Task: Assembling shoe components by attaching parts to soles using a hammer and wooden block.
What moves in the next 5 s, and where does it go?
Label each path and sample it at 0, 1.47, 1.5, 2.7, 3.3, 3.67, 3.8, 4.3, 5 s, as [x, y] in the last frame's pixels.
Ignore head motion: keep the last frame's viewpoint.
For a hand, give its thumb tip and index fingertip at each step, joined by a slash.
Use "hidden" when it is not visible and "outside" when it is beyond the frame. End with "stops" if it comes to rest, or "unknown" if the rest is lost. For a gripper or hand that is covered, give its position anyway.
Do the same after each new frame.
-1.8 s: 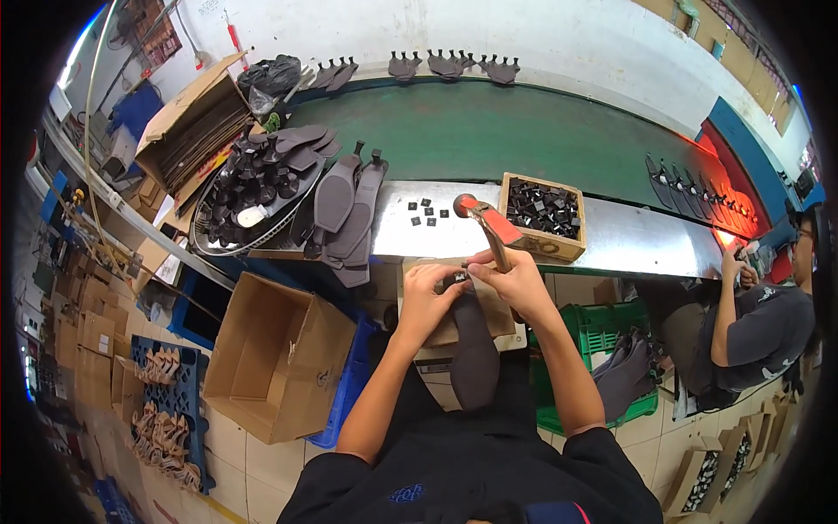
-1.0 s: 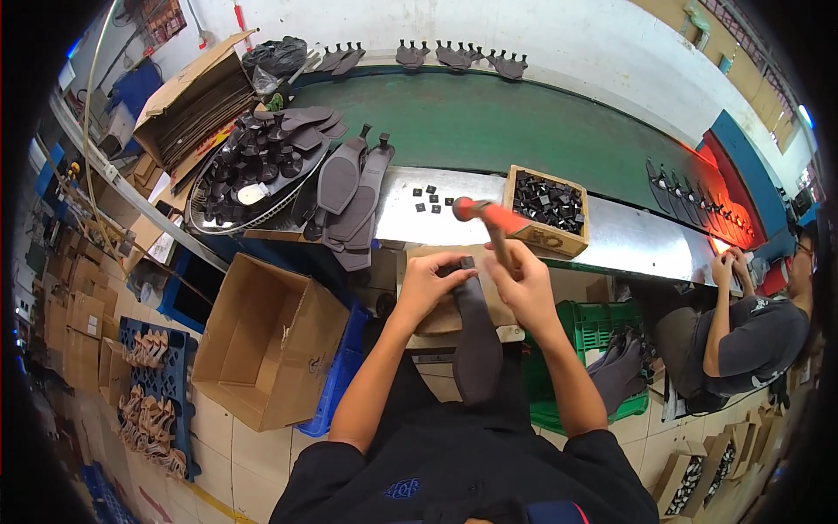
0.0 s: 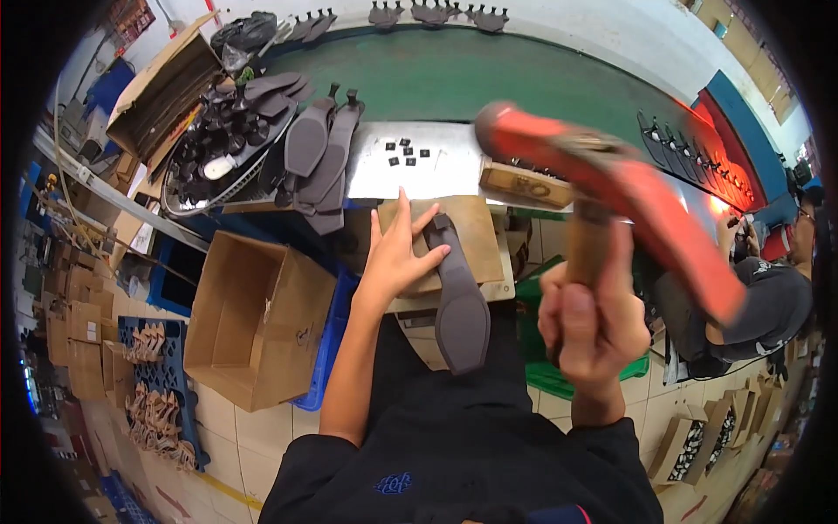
red-headed hammer with wooden handle: [592, 223] [469, 262] stops
dark heeled shoe sole: [460, 296] [476, 501] [477, 502] [493, 477] [488, 480] [487, 472] [481, 468] [461, 466] [469, 456]
small black heel tip: [441, 223] [539, 463] [540, 463] [519, 411] [511, 421] [508, 411] [502, 407] [485, 401] [485, 387]
left hand: [450, 252]/[400, 185] [515, 484]/[514, 510] [516, 485]/[514, 511] [513, 439]/[528, 449] [503, 446]/[518, 459] [500, 434]/[517, 450] [494, 428]/[513, 445] [479, 425]/[494, 443] [487, 412]/[490, 429]
right hand: [530, 289]/[548, 227] [540, 476]/[527, 439] [537, 472]/[528, 438] [543, 403]/[488, 410] [525, 404]/[487, 420] [533, 396]/[487, 417] [526, 390]/[481, 411] [511, 380]/[465, 405] [487, 297]/[502, 258]

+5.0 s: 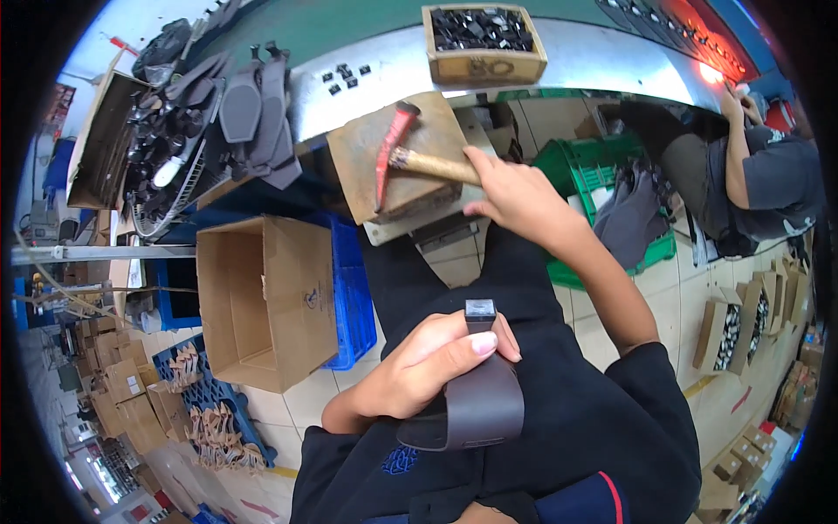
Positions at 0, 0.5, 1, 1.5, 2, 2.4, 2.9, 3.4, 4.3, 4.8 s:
red-headed hammer with wooden handle: [435, 165] [497, 90] [468, 90] [470, 115] [426, 175] stops
dark heeled shoe sole: [481, 400] [411, 181] [432, 205] [450, 249] [485, 400] [493, 406] [520, 403] [527, 398] [640, 234] [631, 268]
small black heel tip: [481, 309] [368, 121] [400, 122] [441, 185] [472, 312] [490, 323] [514, 318] [525, 319] hidden hidden
left hand: [486, 342]/[502, 358] [383, 140]/[372, 131] [402, 159]/[388, 128] [444, 213]/[436, 203] [485, 346]/[465, 343] [503, 347]/[533, 368] [524, 348]/[551, 364] [530, 349]/[550, 367] [491, 250]/[485, 259] [467, 322]/[464, 322]
right hand: [470, 200]/[473, 152] [501, 157]/[491, 136] [504, 187]/[501, 137] [496, 153]/[486, 111] [471, 253]/[440, 240] [511, 299]/[468, 336] [548, 290]/[489, 335] [558, 294]/[498, 335] [663, 219]/[659, 210] [646, 270]/[646, 270]

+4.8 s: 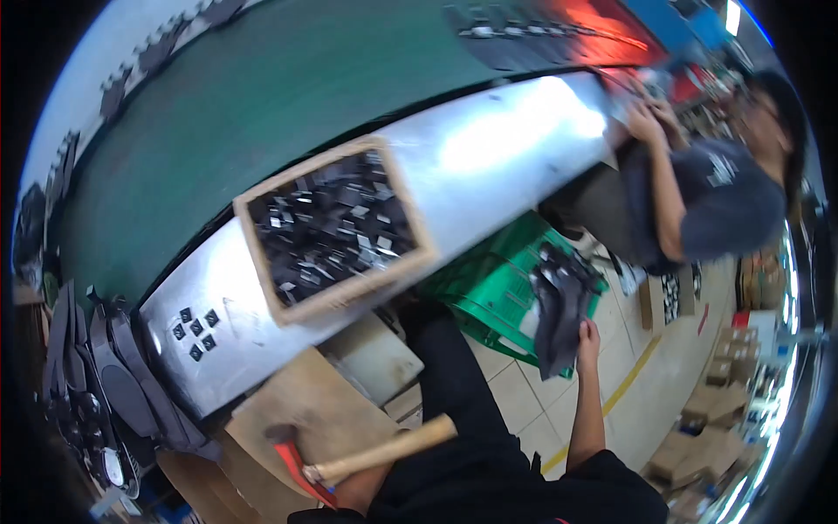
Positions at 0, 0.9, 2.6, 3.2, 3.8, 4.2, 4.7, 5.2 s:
red-headed hammer with wooden handle: [360, 461] [360, 461] [360, 461] [328, 467] [557, 438] [600, 387] [585, 457] outside
left hand: [422, 413]/[418, 411] [418, 362]/[417, 362] outside outside [246, 363]/[219, 365] [318, 185]/[316, 183] [319, 156]/[313, 145] outside

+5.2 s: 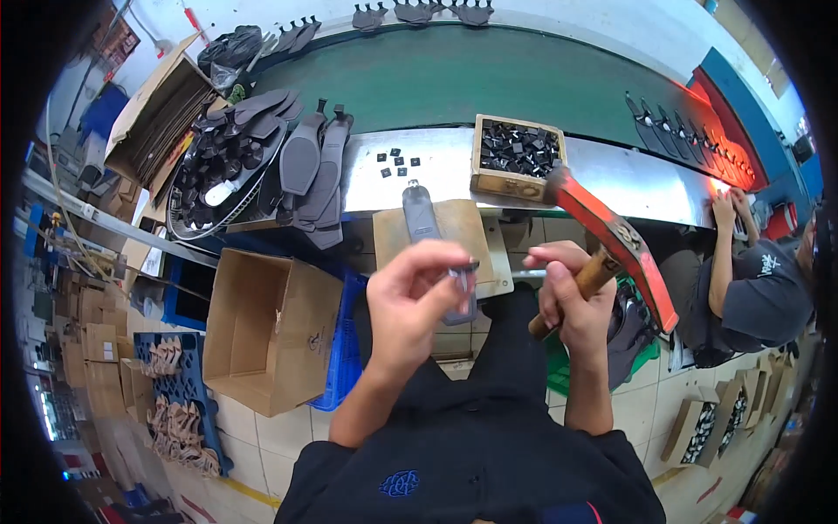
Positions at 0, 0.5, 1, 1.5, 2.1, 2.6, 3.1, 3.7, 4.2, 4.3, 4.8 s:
red-headed hammer with wooden handle: [596, 271] [530, 291] [512, 220] [462, 192] [440, 208] [476, 218] [450, 231] [475, 244] [464, 243] [465, 242] [489, 240]
dark heeled shoe sole: [424, 233] [424, 233] [447, 264] [455, 286] [456, 293] [452, 288] [454, 292] [446, 288] [442, 283] [443, 283] [453, 290]
small black heel tip: [467, 266] [452, 308] [462, 229] [431, 208] [431, 212] stops
left hand: [467, 273]/[467, 246] [441, 324]/[454, 307] [436, 198]/[423, 180] [437, 225]/[428, 213] [430, 226]/[426, 211] [435, 226]/[436, 212] [436, 227]/[437, 216] [436, 227]/[436, 211] [435, 225]/[435, 210] [435, 225]/[434, 209] [440, 245]/[394, 183]
right hand: [553, 267]/[539, 254] [460, 319]/[455, 294] [470, 237]/[467, 230] [437, 210]/[436, 203] [440, 221]/[444, 212] [470, 244]/[467, 207] [458, 249]/[453, 212] [485, 231]/[475, 212] [468, 235]/[459, 220] [468, 235]/[457, 221] [494, 265]/[502, 209]

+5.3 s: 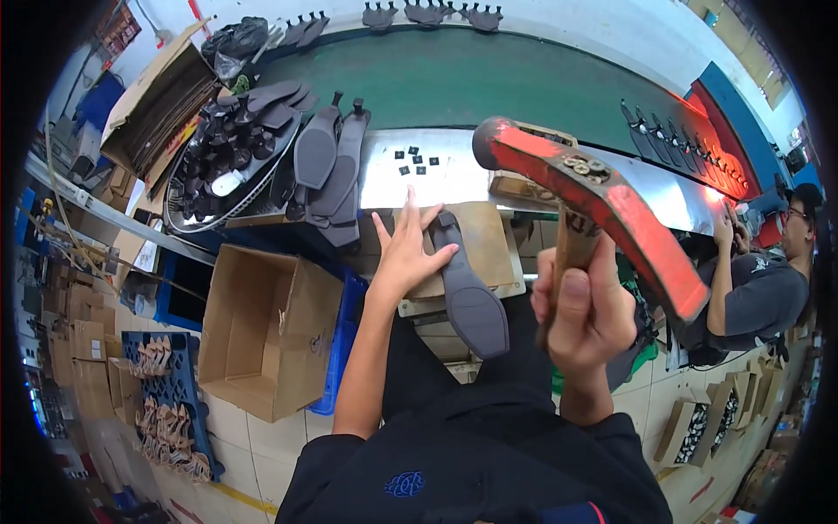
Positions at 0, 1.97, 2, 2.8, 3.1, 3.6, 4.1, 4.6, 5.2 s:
red-headed hammer with wooden handle: [576, 236] [478, 267] stops
dark heeled shoe sole: [469, 291] [495, 510] [496, 512] [458, 379] [460, 344] [371, 224] [320, 153] stops
small black heel tip: [445, 219] [542, 447] [542, 447] [432, 298] [444, 265] hidden hidden hidden hidden
left hand: [455, 251]/[417, 188] [517, 480]/[521, 472] [517, 480]/[520, 472] [438, 315]/[476, 298] [467, 350]/[472, 317] [342, 155]/[317, 129] [417, 343]/[397, 319] [421, 367]/[421, 351] [423, 365]/[422, 349]
right hand: [532, 268]/[536, 216] [544, 458]/[524, 430] [546, 458]/[525, 429] [685, 498]/outside [693, 466]/outside [687, 468]/outside [467, 454]/outside [374, 470]/outside [421, 518]/outside

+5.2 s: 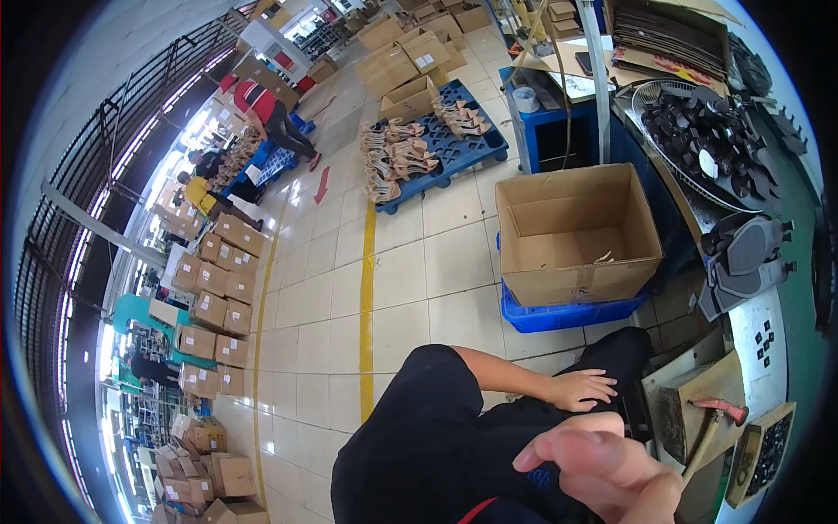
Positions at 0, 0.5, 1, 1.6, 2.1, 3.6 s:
red-headed hammer with wooden handle: [703, 443] [703, 443] [703, 443] [704, 455] [704, 465] outside
dark heeled shoe sole: hidden hidden hidden [711, 453] [689, 451] [685, 410]
left hand: [592, 407]/[606, 403] [584, 398]/[601, 394] [586, 419]/[594, 424] outside [707, 458]/[731, 435] [777, 437]/[777, 429]

